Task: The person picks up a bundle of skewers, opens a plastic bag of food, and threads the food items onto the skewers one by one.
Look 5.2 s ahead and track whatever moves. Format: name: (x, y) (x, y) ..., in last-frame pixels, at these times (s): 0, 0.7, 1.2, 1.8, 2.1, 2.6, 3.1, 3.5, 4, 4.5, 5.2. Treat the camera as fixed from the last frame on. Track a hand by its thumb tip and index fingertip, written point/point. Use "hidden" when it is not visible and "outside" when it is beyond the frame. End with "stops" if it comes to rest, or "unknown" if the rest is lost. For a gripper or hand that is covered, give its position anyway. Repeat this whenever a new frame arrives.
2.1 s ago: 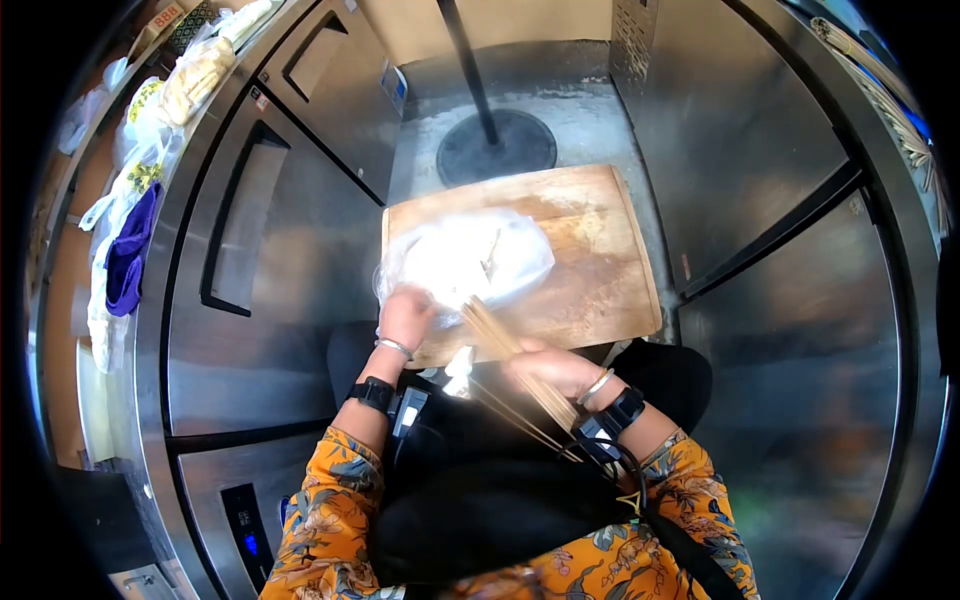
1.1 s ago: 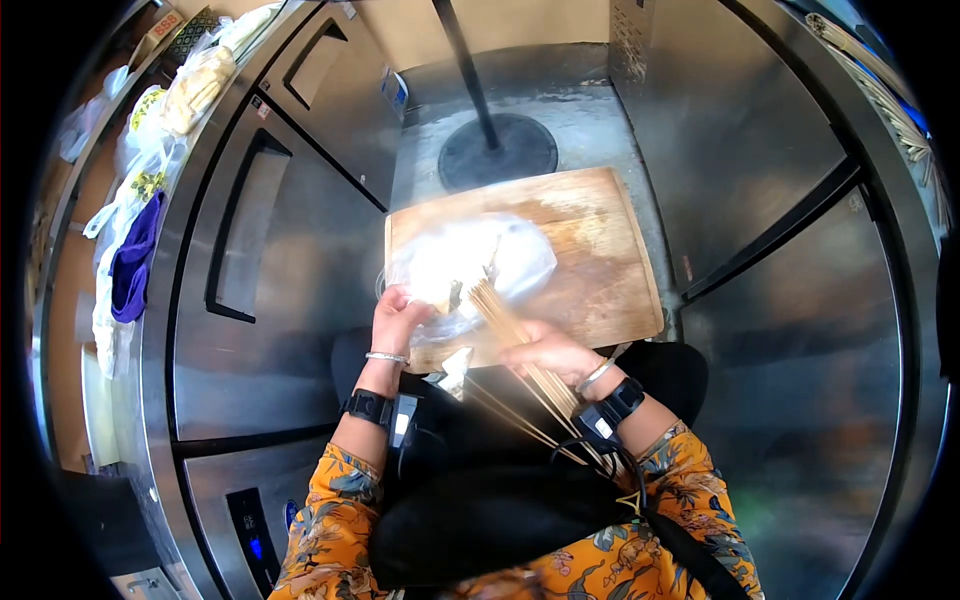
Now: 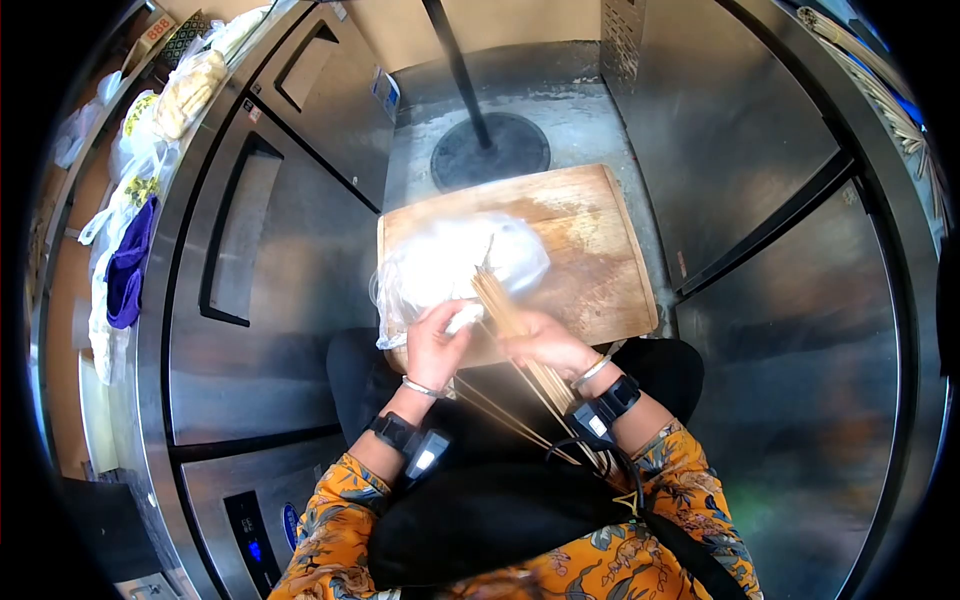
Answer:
white food piece: hidden (397, 275) (436, 289) (435, 279) (439, 284) (462, 310) hidden hidden hidden hidden hidden
white food piece: hidden hidden hidden hidden hidden hidden hidden hidden (413, 284) (442, 287) (458, 298)
left hand: (464, 322)/(466, 305) (400, 281)/(397, 272) (439, 297)/(433, 287) (439, 289)/(437, 274) (447, 295)/(442, 276) (463, 322)/(467, 302) (430, 298)/(421, 290) (436, 312)/(423, 300) (420, 297)/(412, 275) (441, 298)/(433, 279) (453, 308)/(454, 293)
right hand: (502, 346)/(498, 338) (507, 338)/(492, 322) (503, 344)/(488, 325) (495, 343)/(487, 328) (494, 342)/(490, 331) (496, 351)/(492, 335) (506, 355)/(494, 341) (502, 350)/(492, 329) (497, 351)/(485, 321) (495, 349)/(486, 320) (500, 351)/(495, 327)

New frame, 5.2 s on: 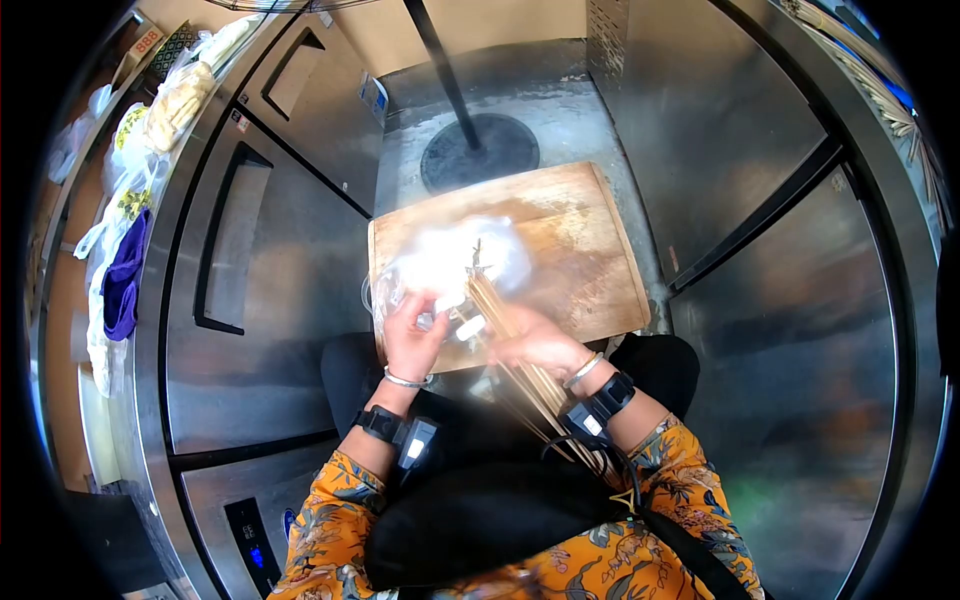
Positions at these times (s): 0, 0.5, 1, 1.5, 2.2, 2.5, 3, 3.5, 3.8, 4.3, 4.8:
white food piece: (447, 300) (467, 321) hidden hidden hidden hidden hidden hidden hidden hidden hidden
white food piece: hidden hidden hidden (410, 295) (423, 293) (430, 295) (471, 318) hidden hidden hidden hidden
left hand: (442, 310)/(443, 295) (462, 329)/(465, 313) (447, 323)/(439, 307) (410, 300)/(412, 297) (437, 305)/(429, 285) (437, 307)/(432, 285) (470, 331)/(473, 302) (447, 299)/(439, 281) (423, 291)/(423, 277) (434, 294)/(433, 279) (445, 296)/(441, 275)
right hand: (490, 351)/(485, 328) (498, 353)/(487, 327) (508, 343)/(496, 318) (491, 346)/(483, 324) (487, 354)/(475, 327) (485, 354)/(477, 329) (491, 346)/(481, 325) (506, 337)/(497, 322) (498, 337)/(490, 320) stops

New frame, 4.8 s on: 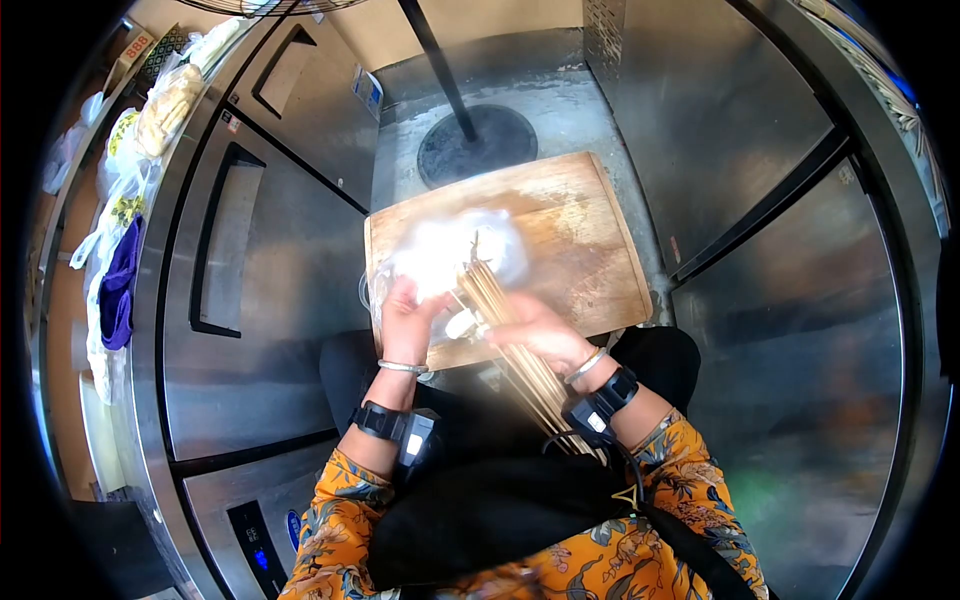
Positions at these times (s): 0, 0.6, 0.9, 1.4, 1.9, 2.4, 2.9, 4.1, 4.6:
bundle of bamboo skewers: (521, 354) (534, 357) (540, 357) (531, 356) (530, 353) (526, 355) (529, 355) (536, 355) (526, 357)
white food piece: hidden hidden hidden (408, 283) (433, 281) (440, 274) (469, 297) hidden hidden
left hand: (442, 293)/(437, 272) (439, 293)/(434, 284) (449, 309)/(440, 294) (418, 292)/(409, 289) (441, 285)/(437, 272) (443, 282)/(438, 267) (469, 308)/(469, 288) (455, 299)/(446, 291) (419, 285)/(425, 267)
right hand: (489, 337)/(478, 309) (503, 323)/(497, 301) (514, 325)/(503, 298) (498, 328)/(490, 303) (494, 324)/(489, 301) (491, 331)/(487, 313) (495, 325)/(488, 306) (504, 328)/(499, 302) (486, 337)/(478, 305)

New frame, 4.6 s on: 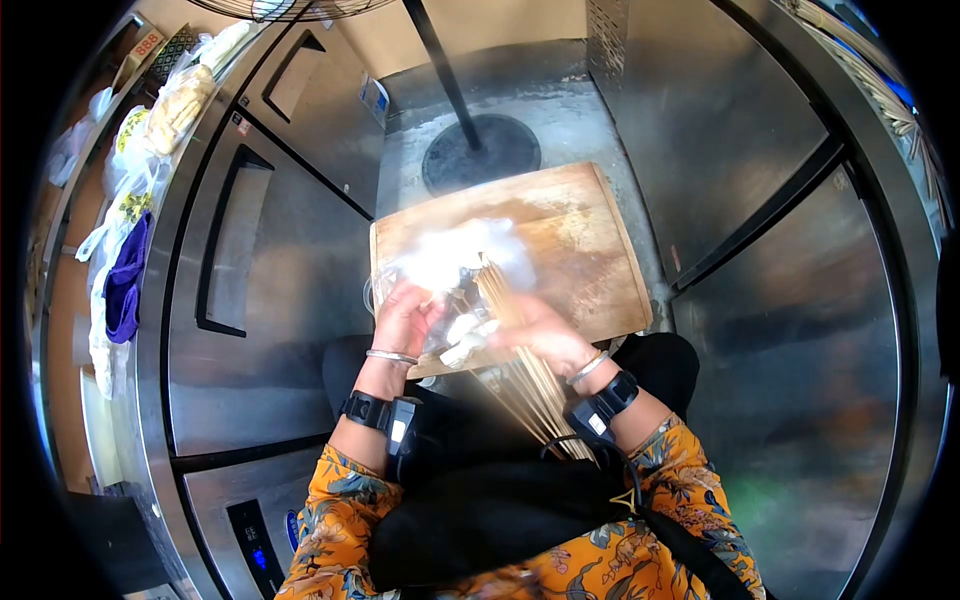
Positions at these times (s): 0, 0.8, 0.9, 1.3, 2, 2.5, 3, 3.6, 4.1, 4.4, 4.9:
white food piece: (430, 283) (452, 293) (454, 294) (468, 315) hidden hidden hidden hidden hidden hidden hidden
white food piece: hidden hidden hidden hidden (490, 278) (434, 284) (434, 283) (453, 293) (472, 329) hidden hidden
left hand: (425, 289)/(431, 272) (457, 303)/(453, 282) (458, 305)/(456, 283) (472, 323)/(474, 305) (484, 293)/(479, 279) (421, 279)/(429, 265) (440, 293)/(435, 271) (449, 304)/(450, 279) (475, 335)/(475, 318) (421, 299)/(419, 281) (419, 300)/(420, 288)
right hand: (490, 340)/(482, 310) (494, 340)/(487, 308) (494, 341)/(489, 308) (499, 350)/(492, 316) (517, 340)/(507, 311) (506, 340)/(499, 314) (497, 342)/(492, 316) (492, 344)/(490, 320) (501, 332)/(496, 312) (509, 337)/(502, 315) (496, 337)/(493, 309)

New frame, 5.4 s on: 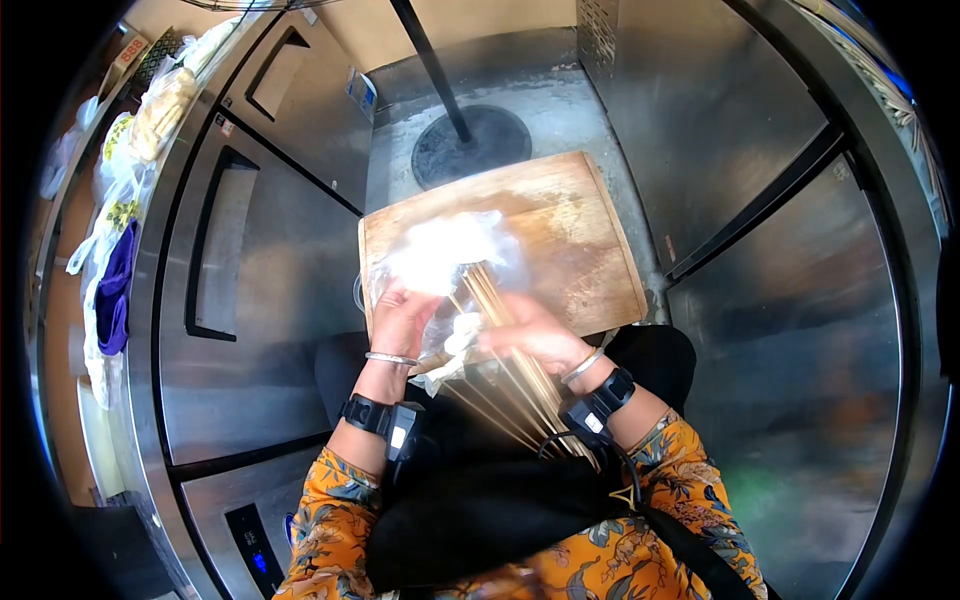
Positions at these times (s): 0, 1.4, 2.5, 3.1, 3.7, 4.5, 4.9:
white food piece: hidden hidden (443, 273) (449, 275) (471, 302) hidden hidden
left hand: (431, 289)/(426, 272) (435, 281)/(421, 270) (448, 279)/(446, 271) (452, 284)/(444, 269) (476, 311)/(474, 288) (422, 288)/(412, 275) (440, 290)/(434, 264)
right hand: (481, 338)/(479, 318) (498, 320)/(493, 306) (496, 316)/(489, 307) (486, 321)/(486, 312) (493, 316)/(492, 305) (499, 321)/(496, 296) (488, 327)/(483, 300)

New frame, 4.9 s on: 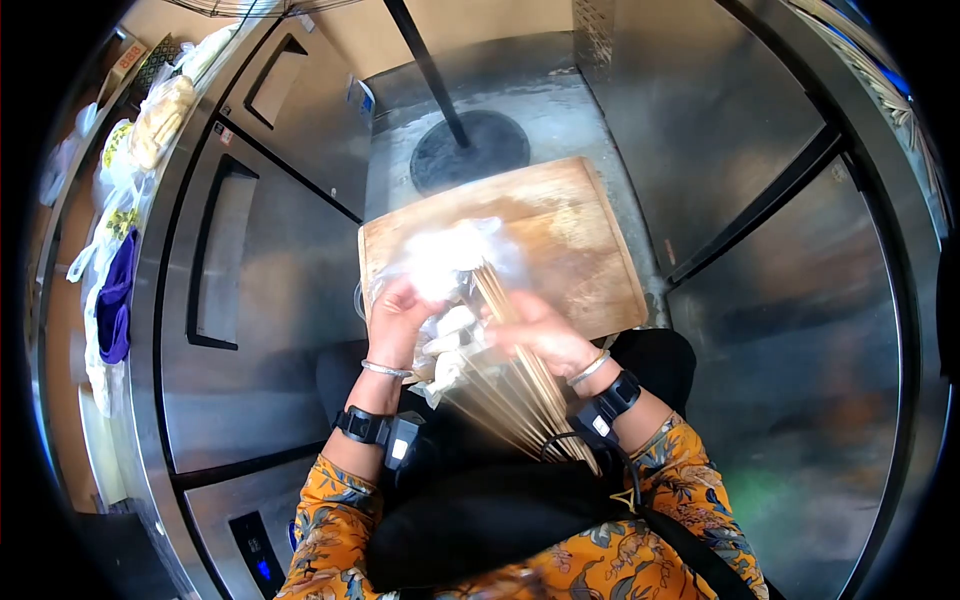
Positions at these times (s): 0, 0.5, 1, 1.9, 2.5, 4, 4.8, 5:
white food piece: (434, 285) (446, 292) (479, 323) hidden hidden hidden hidden hidden
white food piece: hidden hidden hidden hidden (430, 288) (466, 319) hidden hidden
left hand: (441, 298)/(435, 272) (455, 301)/(451, 277) (482, 333)/(482, 311) (458, 271)/(461, 260) (420, 273)/(432, 259) (468, 327)/(470, 306) (481, 270)/(479, 257) (472, 271)/(474, 257)
right hand: (489, 334)/(484, 307) (490, 336)/(488, 313) (492, 333)/(489, 304) (517, 319)/(513, 293) (494, 332)/(493, 301) (493, 334)/(487, 296) (523, 317)/(517, 294) (519, 319)/(514, 295)

